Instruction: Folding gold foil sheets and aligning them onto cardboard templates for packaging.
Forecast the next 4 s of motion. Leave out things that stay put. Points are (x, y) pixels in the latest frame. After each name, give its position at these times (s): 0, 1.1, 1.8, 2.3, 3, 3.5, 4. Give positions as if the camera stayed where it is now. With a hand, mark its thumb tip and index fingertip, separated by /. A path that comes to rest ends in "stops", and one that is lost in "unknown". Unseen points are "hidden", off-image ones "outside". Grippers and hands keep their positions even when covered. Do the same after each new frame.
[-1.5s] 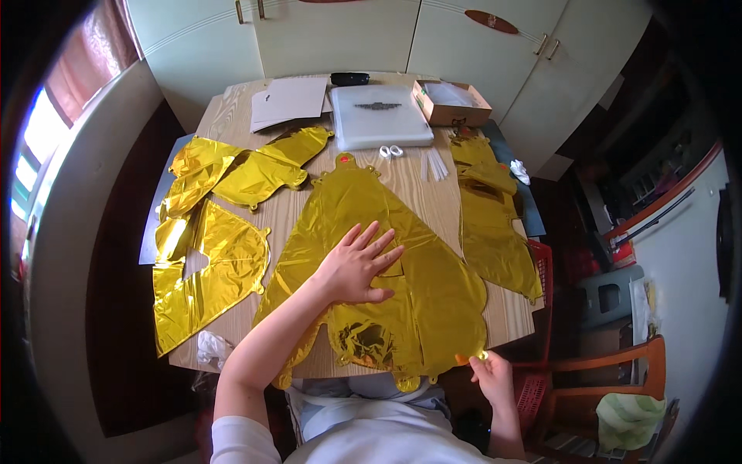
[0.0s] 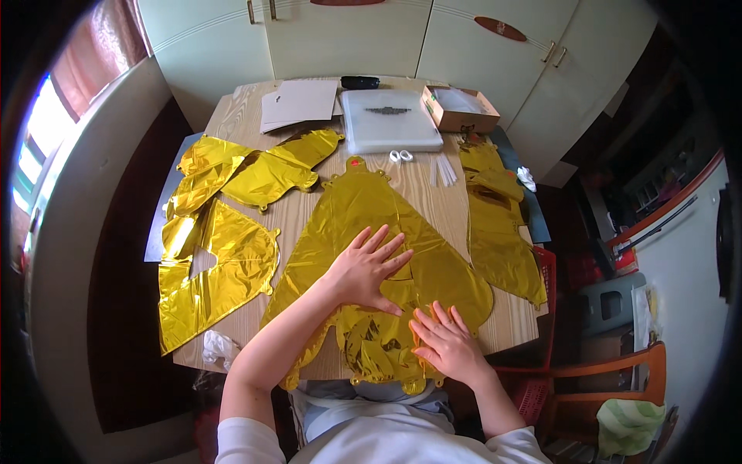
right hand: (415, 352)/(414, 323) (444, 373)/(447, 373) (426, 351)/(424, 329) (407, 365)/(414, 319) (409, 376)/(412, 317) (425, 373)/(419, 365) (424, 326)/(426, 289)

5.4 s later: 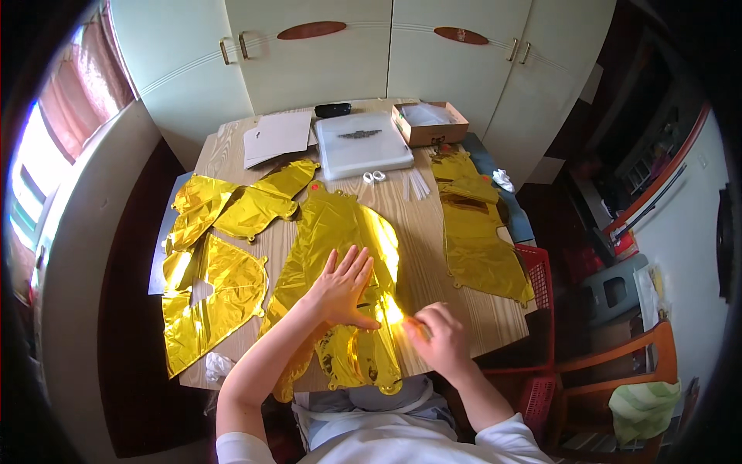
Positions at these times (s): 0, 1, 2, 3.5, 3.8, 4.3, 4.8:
left hand: (376, 327)/(369, 257) (356, 278)/(345, 273) (369, 240)/(358, 236) (396, 302)/(395, 269) (394, 301)/(389, 267) (389, 289)/(374, 227) (384, 278)/(371, 210)
right hand: (404, 322)/(417, 322) (407, 313)/(389, 299) (409, 320)/(394, 303) (409, 323)/(394, 313) stops

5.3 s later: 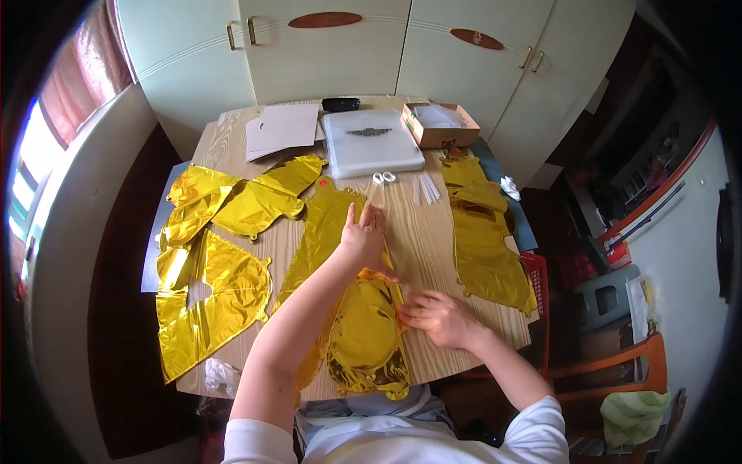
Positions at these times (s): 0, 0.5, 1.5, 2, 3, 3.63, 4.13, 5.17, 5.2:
left hand: (392, 283)/(377, 211) (389, 258)/(370, 203) (317, 310)/(304, 277) (332, 323)/(321, 290) (338, 339)/(329, 302) (347, 353)/(345, 316) (394, 418)/(405, 373) (385, 395)/(400, 378) (385, 395)/(399, 378)
right hand: (421, 321)/(404, 316) (429, 328)/(408, 326) (397, 288)/(394, 259) (393, 287)/(394, 256) (391, 289)/(393, 255) (391, 290)/(394, 256) (391, 292)/(389, 259) stops

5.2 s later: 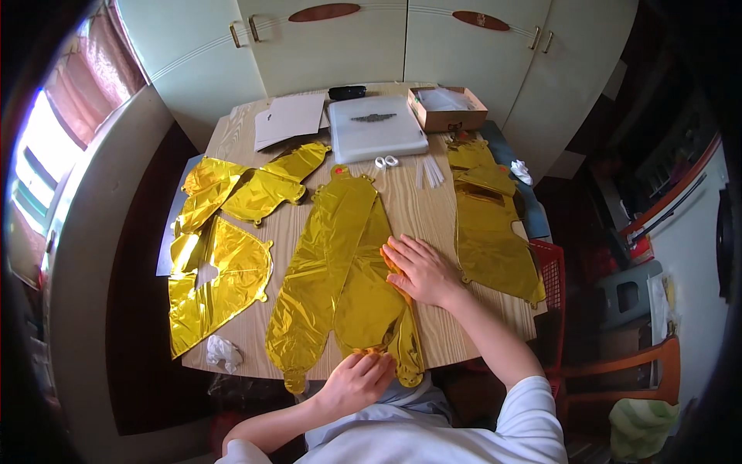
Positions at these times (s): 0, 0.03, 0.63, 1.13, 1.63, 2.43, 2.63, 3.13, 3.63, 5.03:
left hand: (377, 381)/(393, 364) (377, 380)/(393, 364) (382, 374)/(386, 357) (329, 267)/(322, 242) (336, 274)/(325, 246) (339, 281)/(333, 246) (336, 283)/(333, 251) (339, 284)/(335, 251) (342, 287)/(339, 256) (350, 294)/(344, 253)
right hand: (390, 277)/(388, 245) (390, 277)/(388, 245) (397, 277)/(396, 244) (366, 213)/(360, 195) (349, 197)/(342, 185) (412, 344)/(407, 308) (416, 411)/(410, 369) (424, 384)/(414, 363) (425, 377)/(415, 357) (386, 265)/(387, 233)

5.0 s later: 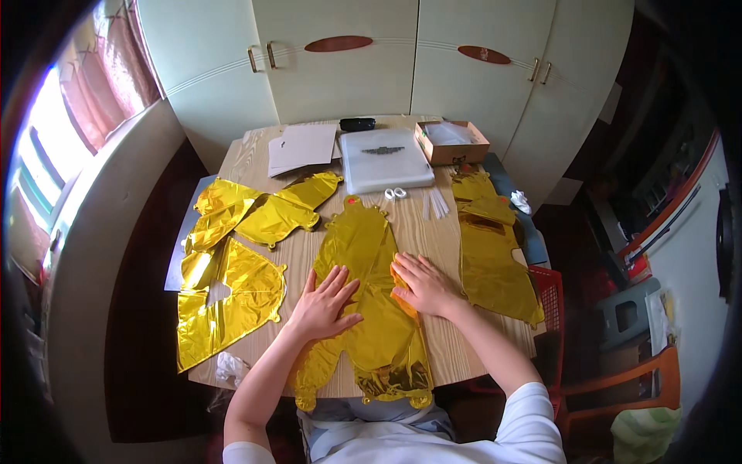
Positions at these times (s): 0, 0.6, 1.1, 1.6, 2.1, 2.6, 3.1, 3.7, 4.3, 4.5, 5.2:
gold foil balloon sheet: (362, 299) (364, 300) (361, 300) (362, 300) (356, 300) (360, 309) (372, 304) (377, 305) stops
left hand: (360, 318)/(354, 278) (361, 316)/(353, 277) (410, 408)/(431, 377) unknown

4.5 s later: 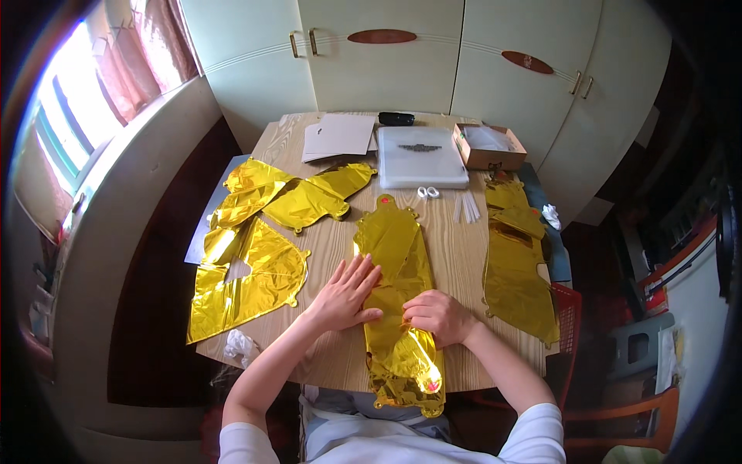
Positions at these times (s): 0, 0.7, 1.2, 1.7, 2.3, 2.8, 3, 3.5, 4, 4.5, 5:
left hand: (382, 314)/(376, 266) (382, 329)/(385, 278) (382, 327)/(382, 275) (376, 340)/(372, 292) (377, 345)/(374, 292) (376, 344)/(371, 281) (376, 327)/(371, 265) (377, 295)/(367, 239) (380, 306)/(370, 247) unknown
right hand: (417, 334)/(416, 324) (419, 336)/(413, 325) (427, 357)/(406, 346) (420, 357)/(405, 353) (420, 357)/(411, 354) (423, 359)/(411, 354) (422, 359)/(410, 354) (422, 358)/(410, 353) (428, 360)/(411, 353) (432, 365)/(409, 354) (380, 336)/(365, 314)

